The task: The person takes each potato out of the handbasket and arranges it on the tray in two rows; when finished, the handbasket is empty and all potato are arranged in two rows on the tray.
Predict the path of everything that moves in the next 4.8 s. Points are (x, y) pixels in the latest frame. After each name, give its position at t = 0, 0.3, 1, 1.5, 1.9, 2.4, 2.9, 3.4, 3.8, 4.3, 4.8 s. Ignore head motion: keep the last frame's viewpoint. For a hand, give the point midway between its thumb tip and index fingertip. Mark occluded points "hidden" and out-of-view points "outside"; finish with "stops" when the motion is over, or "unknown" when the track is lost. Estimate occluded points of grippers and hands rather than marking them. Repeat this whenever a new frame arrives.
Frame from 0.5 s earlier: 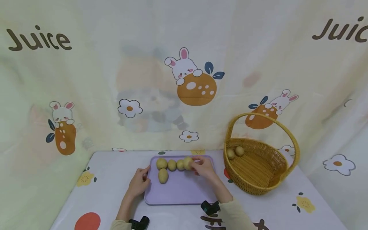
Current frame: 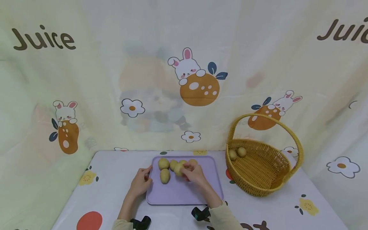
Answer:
yellow potato: (179, 169) (177, 173) stops
right hand: (188, 166) (185, 169) (184, 172) (186, 172) (193, 165) (215, 148) (239, 146) (237, 150) (237, 151) (238, 150) (238, 147)

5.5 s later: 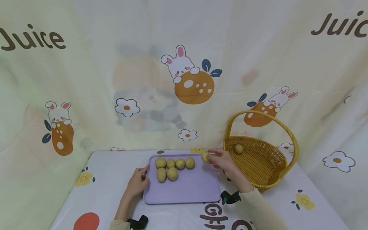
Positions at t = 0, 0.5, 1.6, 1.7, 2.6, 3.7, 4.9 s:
yellow potato: (206, 157) (186, 170) (183, 174) stops
yellow potato: (239, 149) (239, 149) (239, 149) (239, 149) (239, 149) (240, 149) (216, 151)
right hand: (212, 153) (193, 166) (195, 162) (198, 159) (239, 139) (246, 144) (222, 147)

